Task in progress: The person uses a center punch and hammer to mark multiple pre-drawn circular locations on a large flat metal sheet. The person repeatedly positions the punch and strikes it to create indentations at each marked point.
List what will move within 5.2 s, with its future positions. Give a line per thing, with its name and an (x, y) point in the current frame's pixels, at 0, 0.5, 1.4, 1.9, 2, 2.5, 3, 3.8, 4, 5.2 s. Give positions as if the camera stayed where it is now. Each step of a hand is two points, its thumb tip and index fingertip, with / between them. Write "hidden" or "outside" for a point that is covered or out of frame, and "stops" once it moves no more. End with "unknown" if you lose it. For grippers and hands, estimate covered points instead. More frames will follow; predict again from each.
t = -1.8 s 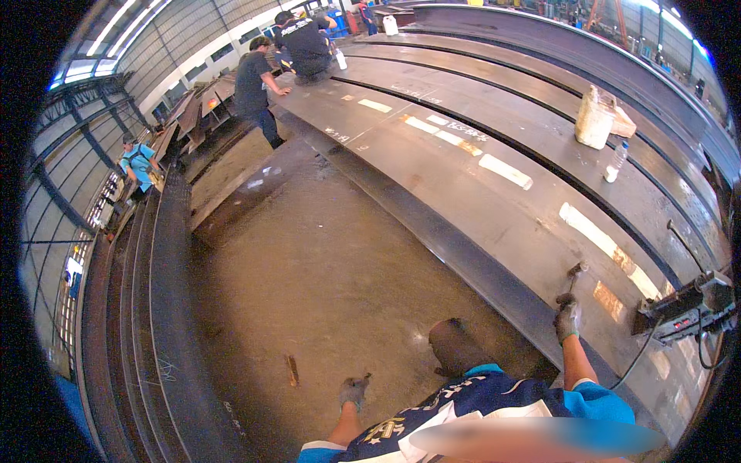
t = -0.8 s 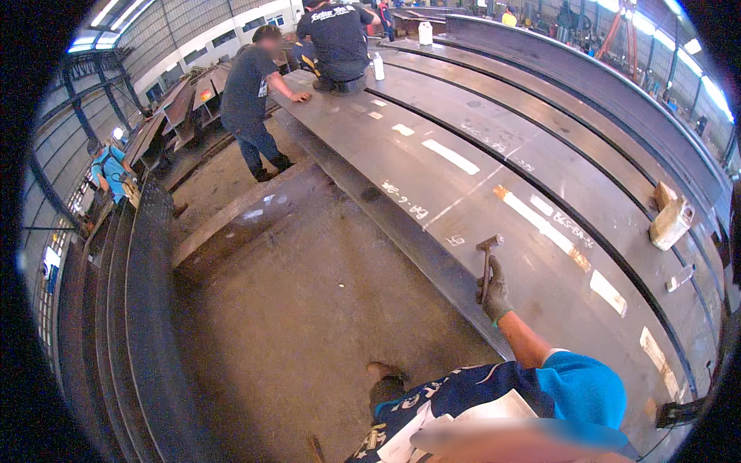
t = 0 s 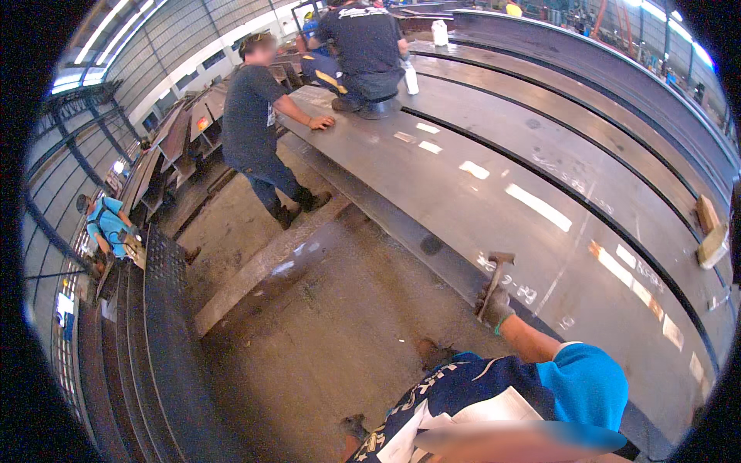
steel hammer: (494, 278) (433, 216) (371, 179) (323, 104) (333, 97) (343, 146) (338, 154) (345, 157) (350, 159) (333, 136)
left hand: (366, 410)/(361, 411) (340, 387)/(339, 391) (277, 261)/(278, 266) (252, 249)/(249, 254) (253, 256)/(252, 261) (273, 249)/(270, 254) (294, 202)/(295, 203) (294, 135)/(298, 136) (296, 135)/(297, 134) (253, 89)/(250, 86)
right hand: (499, 276)/(485, 278) (430, 220)/(424, 225) (370, 185)/(365, 192) (325, 116)/(323, 123) (321, 116)/(323, 114) (347, 152)/(346, 156) (336, 150)/(343, 156) (343, 153)/(351, 158) (349, 155)/(356, 159) (335, 133)/(341, 137)

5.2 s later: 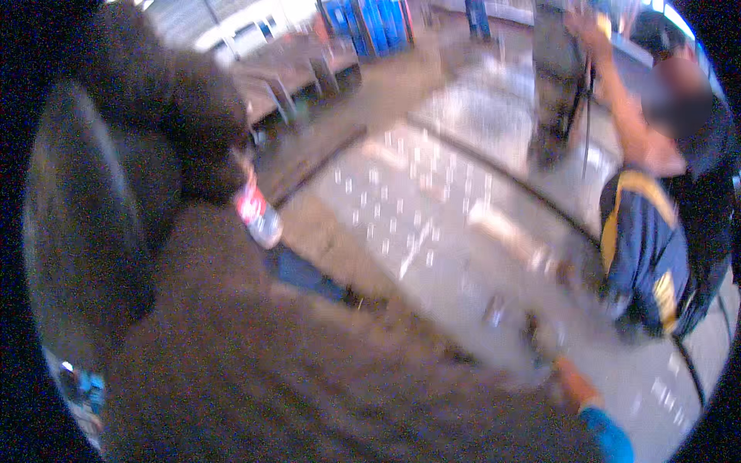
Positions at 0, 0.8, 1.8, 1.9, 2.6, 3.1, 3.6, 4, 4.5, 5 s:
steel hammer: (509, 317) hidden (563, 359) (567, 355) (558, 355) (557, 350) (554, 345) (552, 344) (553, 343) (556, 315)
steel center punch: hidden hidden hidden hidden (463, 340) (474, 290) (481, 284) (477, 283) (478, 281) (485, 280)
right hand: (525, 321)/(524, 319) (504, 238)/(503, 239) (577, 311)/(573, 313) (585, 329)/(582, 331) (588, 346)/(587, 352) (579, 357)/(576, 349) (564, 366)/(563, 366) (563, 366)/(562, 366) (564, 366)/(560, 361) (567, 336)/(555, 350)

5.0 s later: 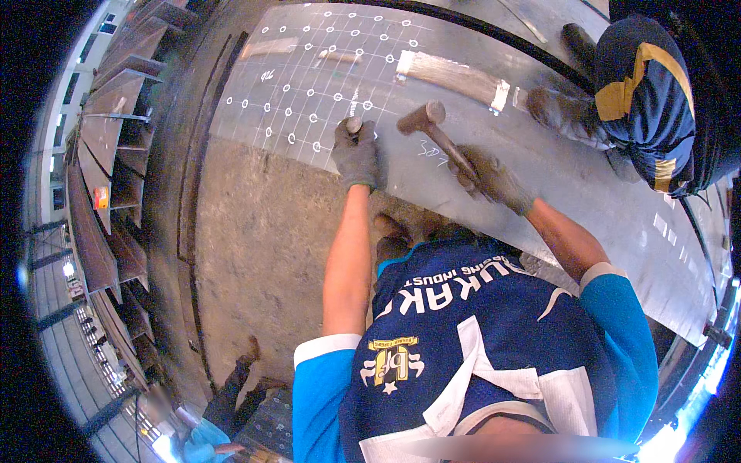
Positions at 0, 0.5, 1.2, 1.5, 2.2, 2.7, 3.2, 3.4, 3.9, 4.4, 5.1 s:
steel hammer: (440, 137) (382, 55) (444, 142) (439, 150) (433, 149) (379, 137) (365, 135) (405, 131) (431, 144) stops
steel center punch: (353, 126) (364, 124) (315, 151) (315, 153) (317, 147) (325, 144) (332, 146) (307, 154) (327, 114) (339, 95) (342, 94)
left hand: (368, 126)/(357, 125) (375, 124)/(365, 118) (332, 142)/(324, 144) (331, 144)/(323, 145) (334, 143)/(324, 143) (341, 142)/(328, 141) (344, 138)/(332, 139) (321, 145)/(316, 147) (345, 111)/(336, 111) (358, 93)/(349, 93) (361, 93)/(349, 92)
right hand: (460, 157)/(457, 174) (410, 99)/(400, 94) (469, 164)/(466, 153) (464, 166)/(461, 158) (461, 166)/(458, 161) (414, 152)/(410, 142) (405, 132)/(398, 125) (444, 149)/(435, 137) (459, 152)/(456, 146) (462, 157)/(458, 153) (460, 156)/(460, 152)

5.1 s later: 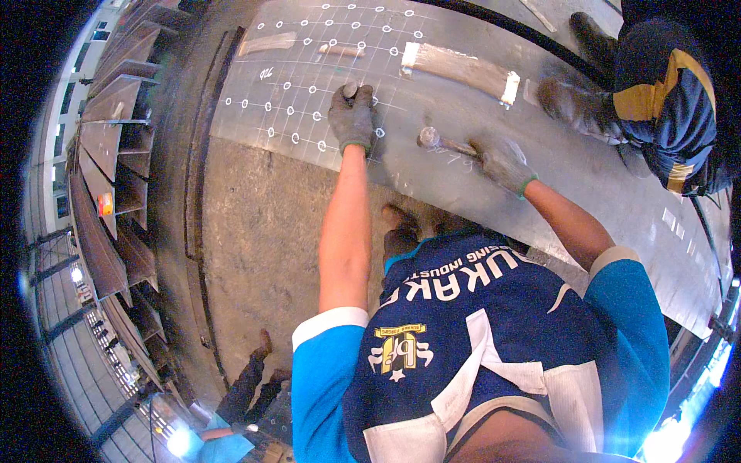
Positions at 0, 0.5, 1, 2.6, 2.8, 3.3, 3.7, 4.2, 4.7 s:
steel hammer: (446, 142) (391, 8) (437, 108) (433, 133) (432, 129) (373, 96) (358, 97) (410, 127) (408, 130)
steel center punch: (350, 91) (361, 89) (329, 106) (323, 118) (323, 115) (330, 113) (337, 119) (296, 147) (298, 144)
left hand: (370, 90)/(358, 89) (375, 90)/(361, 88) (347, 98)/(335, 98) (340, 114)/(331, 113) (341, 112)/(330, 111) (347, 110)/(330, 109) (353, 112)/(337, 108) (311, 139)/(305, 140) (313, 135)/(305, 135)
right hand: (476, 154)/(476, 150) (398, 57)/(401, 53) (465, 129)/(465, 125) (464, 142)/(462, 140) (463, 139)/(464, 141) (408, 116)/(407, 99) (383, 99)/(382, 97) (442, 130)/(440, 126) (440, 134)/(441, 129)

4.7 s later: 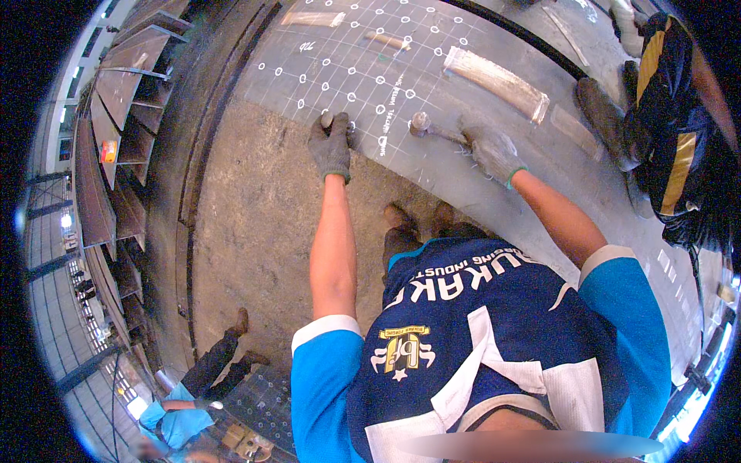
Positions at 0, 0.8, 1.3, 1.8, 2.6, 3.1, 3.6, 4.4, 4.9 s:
steel hammer: (437, 130) (438, 129) (342, 17) (421, 113) (444, 143) (437, 138) (392, 40) (442, 122) (441, 122)
steel center punch: (326, 122) (328, 120) (340, 117) (328, 120) (357, 72) (360, 72) (372, 72) (323, 92) (326, 92)
left hand: (343, 115)/(335, 115) (346, 114)/(336, 114) (356, 117)/(342, 115) (349, 113)/(336, 112) (376, 69)/(365, 69) (377, 72)/(361, 69) (386, 73)/(372, 69) (342, 85)/(335, 88) (346, 88)/(337, 88)
right hand: (467, 139)/(468, 135) (472, 144)/(470, 138) (360, 65)/(365, 70) (458, 140)/(456, 134) (475, 160)/(472, 155) (465, 150)/(463, 146) (417, 65)/(423, 66) (473, 137)/(469, 129) (470, 135)/(467, 127)

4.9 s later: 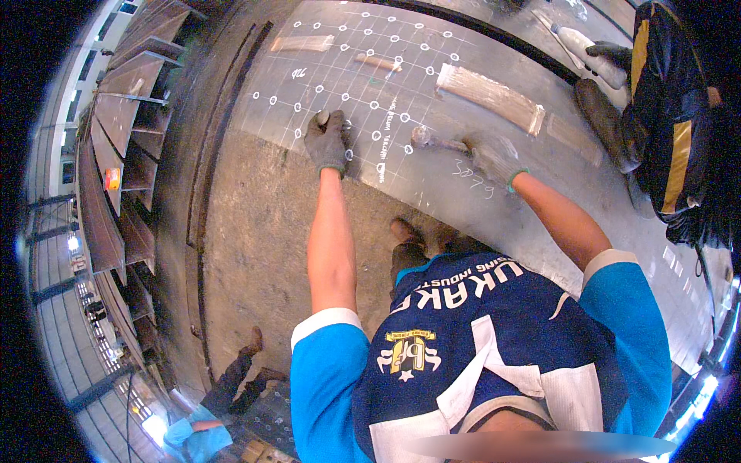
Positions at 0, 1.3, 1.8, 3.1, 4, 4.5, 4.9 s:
steel hammer: (438, 141) (407, 126) (408, 141) (297, 45) (413, 149) stops
steel center punch: (322, 119) (304, 135) (301, 141) (313, 134) (287, 125) stops
left hand: (341, 114)/(332, 115) (321, 125)/(315, 128) (316, 132)/(308, 132) (326, 129)/(315, 130) (298, 123)/(297, 122) stops
right hand: (467, 152)/(464, 144) (437, 145)/(437, 140) (442, 150)/(442, 147) (314, 96)/(320, 95) (434, 167)/(439, 163) stops

